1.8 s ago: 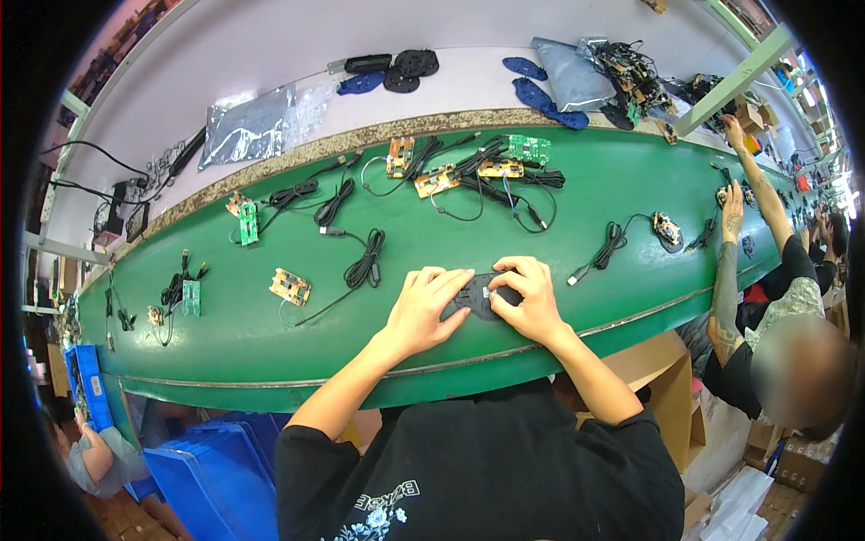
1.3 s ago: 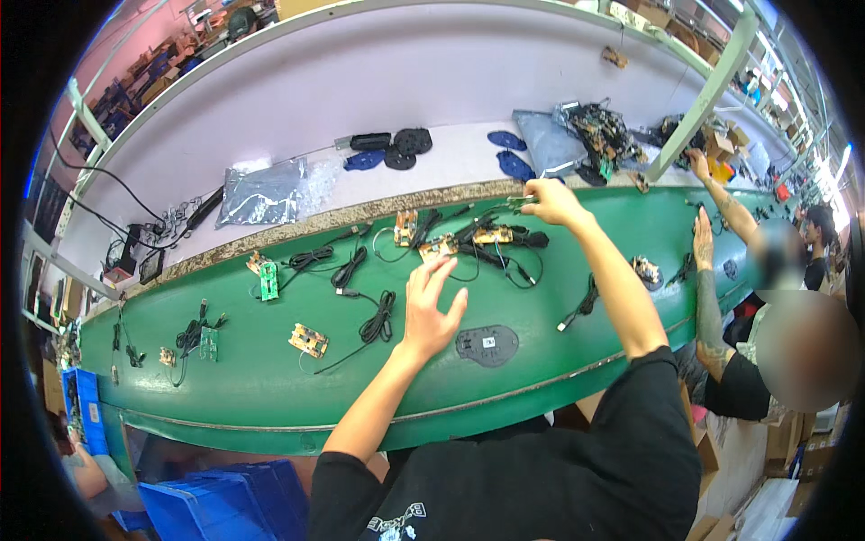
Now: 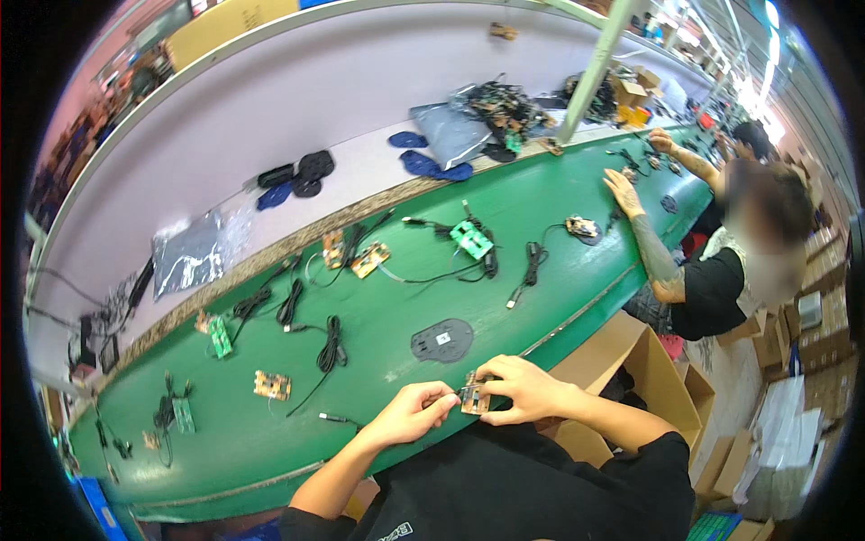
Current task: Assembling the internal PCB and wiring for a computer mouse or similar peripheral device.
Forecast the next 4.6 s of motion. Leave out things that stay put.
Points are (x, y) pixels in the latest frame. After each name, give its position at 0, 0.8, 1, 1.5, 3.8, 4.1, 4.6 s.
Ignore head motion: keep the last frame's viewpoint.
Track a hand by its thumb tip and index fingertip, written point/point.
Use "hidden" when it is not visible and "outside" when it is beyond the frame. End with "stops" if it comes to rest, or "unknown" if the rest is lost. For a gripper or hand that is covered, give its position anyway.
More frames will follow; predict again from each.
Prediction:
mouse circuit board with USB cable: (474, 394) (467, 392) (462, 400) (449, 369) (431, 317) (447, 317) (440, 339)
left hand: (457, 401)/(458, 406) (456, 401)/(461, 400) (451, 400)/(455, 399) (401, 353)/(402, 348) (420, 349)/(427, 334) stops
right hand: (487, 416)/(482, 395) (487, 397)/(470, 375) (470, 413)/(460, 382) (441, 394)/(417, 362) (434, 326)/(420, 304) (448, 330)/(439, 321) (456, 356)/(443, 342)

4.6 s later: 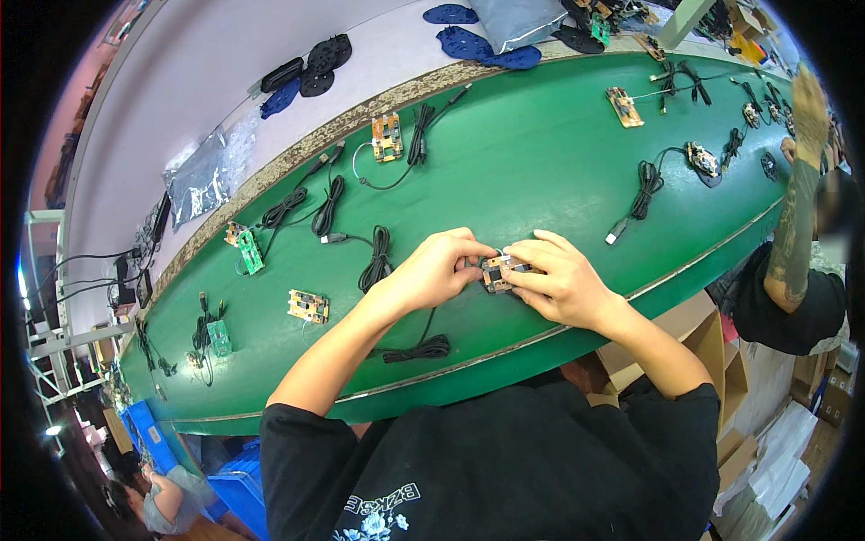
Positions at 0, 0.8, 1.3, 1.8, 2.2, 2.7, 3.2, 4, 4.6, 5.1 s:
black mouse base plate: (518, 280) (530, 283) (531, 276) (533, 274) (613, 239) (631, 250) stops
mouse circuit board with USB cable: (506, 272) (520, 267) (519, 266) (522, 263) (609, 233) (628, 241) stops
black mouse base plate: (330, 53) (330, 53) (330, 53) (330, 53) (330, 53) (305, 65) (299, 158) (434, 301) stops
left hand: (479, 274)/(495, 254) (501, 292)/(502, 262) (501, 288)/(501, 264) (507, 286)/(505, 257) (383, 314)/(358, 286) (341, 305)/(337, 294) (280, 337)/(265, 330) outside (173, 537)/outside (167, 537)/outside
right hand: (521, 290)/(509, 273) (545, 276)/(532, 248) (541, 269)/(537, 253) (533, 264)/(534, 225) (594, 214)/(590, 182) (320, 71)/(337, 46) (369, 139)/(374, 130) (367, 278)/(355, 254) (258, 157)/(268, 142) (368, 202)/(372, 190)

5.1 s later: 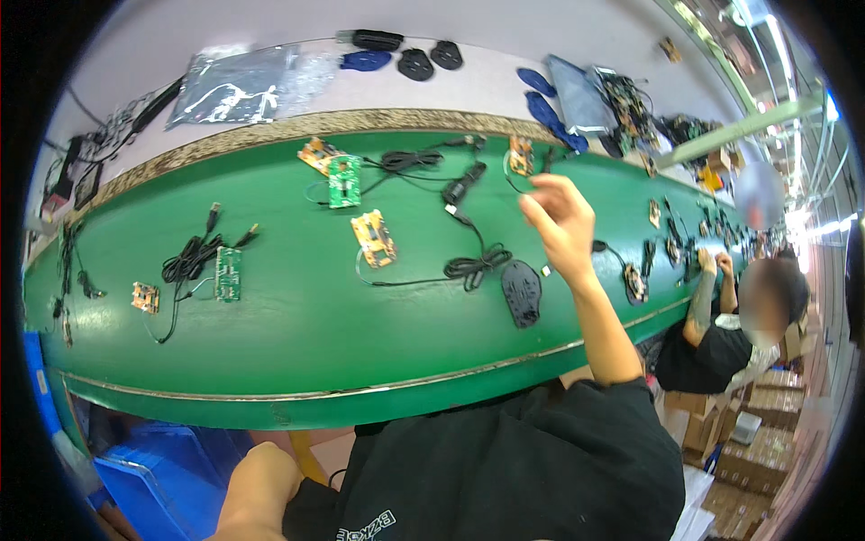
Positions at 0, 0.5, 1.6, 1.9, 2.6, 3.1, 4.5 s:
black mouse base plate: (522, 293) (522, 293) (522, 293) (522, 293) (515, 298) (491, 282) (492, 287)
small clear sensor lens: (524, 192) (545, 282) (549, 287) (543, 281) (525, 292) (512, 299) (498, 286)
right hand: (514, 198)/(515, 192) (546, 290)/(547, 278) (548, 292)/(551, 282) (541, 286)/(544, 275) (516, 289)/(528, 265) (515, 298)/(527, 293) (501, 293)/(505, 284)

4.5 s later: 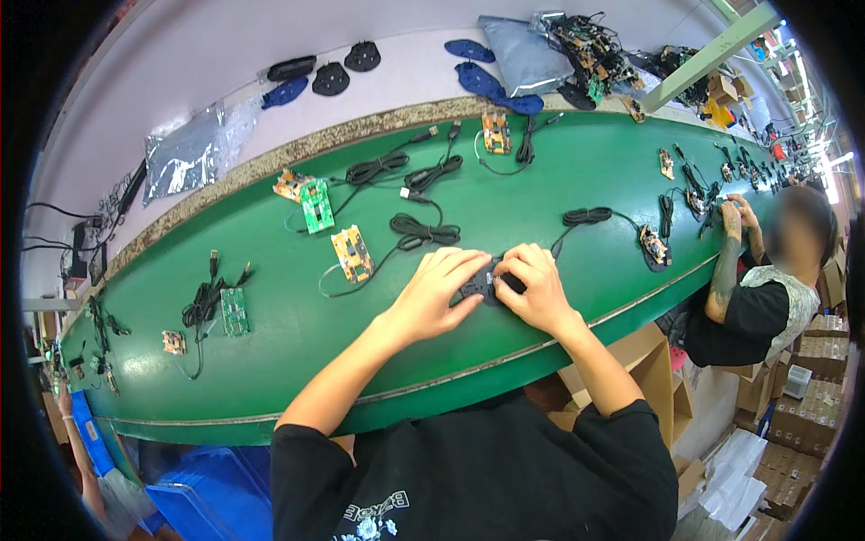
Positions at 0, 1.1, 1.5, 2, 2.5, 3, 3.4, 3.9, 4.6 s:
black mouse base plate: (484, 281) (504, 281) stops
mouse circuit board with USB cable: (496, 133) (643, 113) (494, 351) (519, 268) (520, 247) (517, 244) (506, 246) (512, 245) (504, 262)
left hand: (473, 298)/(486, 257) (446, 218)/(433, 190) (441, 340)/(445, 327) (456, 294)/(459, 284) (456, 297)/(469, 278) (465, 288)/(470, 273) (469, 283)/(479, 272) (468, 283)/(478, 267) (472, 284)/(489, 265)
right hand: (499, 284)/(501, 274) (570, 133)/(590, 47) (502, 352)/(509, 322) (521, 287)/(502, 264) (502, 263)/(495, 246) (488, 250)/(493, 239) (495, 254)/(493, 241) (498, 271)/(491, 247) (507, 305)/(502, 285)

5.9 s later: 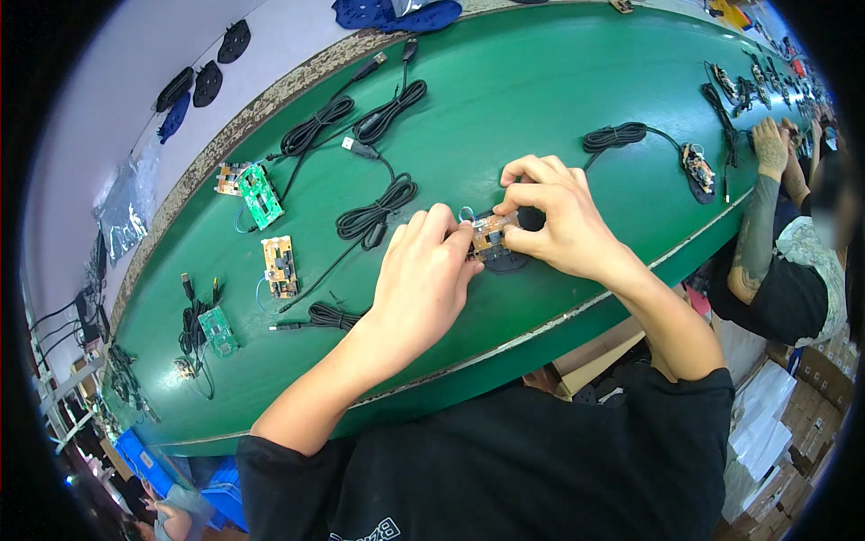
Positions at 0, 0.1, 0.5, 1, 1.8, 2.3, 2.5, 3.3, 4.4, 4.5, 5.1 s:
black mouse base plate: (507, 245) (504, 245) (528, 226) (678, 221) stops
mouse circuit board with USB cable: (492, 234) (488, 237) (527, 229) (676, 215) stops
stack of black mouse base plates: hidden hidden hidden (604, 330) (594, 329) (607, 333) (615, 354) outside (264, 25) stops
black mouse base plate: outside outside outside outside outside outside outside outside (625, 52) (620, 58) (322, 303)
left hand: (470, 267)/(470, 232) (467, 268)/(466, 232) (471, 243)/(465, 205) (514, 323)/(535, 291) (541, 318)/(549, 289) (534, 320)/(539, 294) (535, 326)/(543, 302) (396, 370)/(390, 352) (375, 361)/(369, 347) (381, 362)/(373, 346) (325, 323)/(299, 293)
right hand: (514, 232)/(504, 212) (514, 236)/(503, 216) (629, 321)/(640, 298) (601, 341)/(617, 349) (565, 337)/(589, 317) (579, 345)/(596, 332) (601, 362)/(616, 354) outside (615, 45)/(620, 44) (622, 57)/(625, 52) (237, 133)/(231, 115)

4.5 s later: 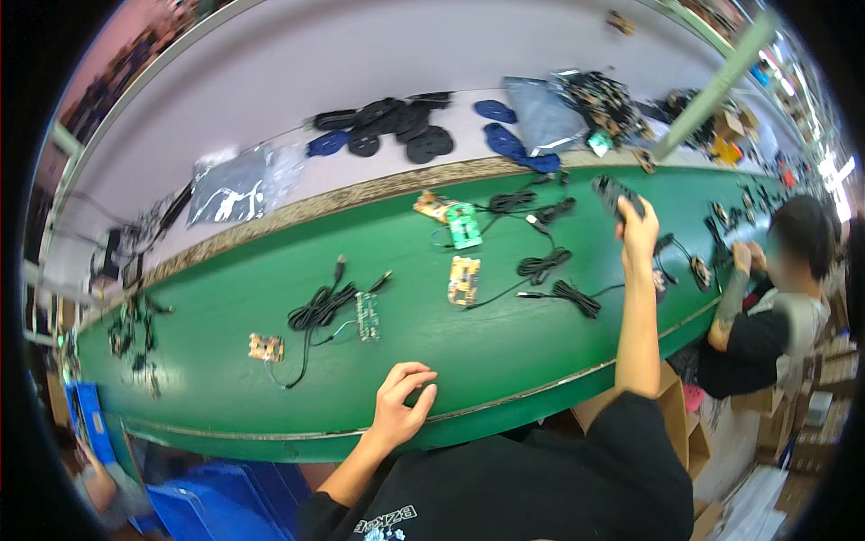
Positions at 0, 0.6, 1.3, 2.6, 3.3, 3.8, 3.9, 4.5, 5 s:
black mouse base plate: (618, 197) (387, 336) (241, 333) (408, 376) (400, 374) (404, 373) (406, 372) (397, 379) (397, 379)
small clear sensor lens: hidden hidden hidden (435, 364) (405, 371) stops
mouse circuit board with USB cable: (464, 226) (464, 226) (464, 226) (464, 226) (464, 226) (464, 226) (464, 226) (471, 154) (420, 317)
left hand: (434, 390)/(432, 374) (395, 350)/(383, 319) (253, 342)/(237, 324) (415, 386)/(406, 351) (408, 388)/(396, 351) (405, 389)/(395, 351) (403, 388)/(392, 352) (392, 378)/(380, 342) (369, 343)/(383, 337)
right hand: (618, 196)/(620, 193) (372, 191)/(370, 177) (298, 188)/(305, 184) (457, 364)/(456, 360) (427, 368)/(427, 363) (426, 368)/(426, 351) (446, 330)/(450, 315) (472, 142)/(470, 143) (388, 343)/(382, 329)

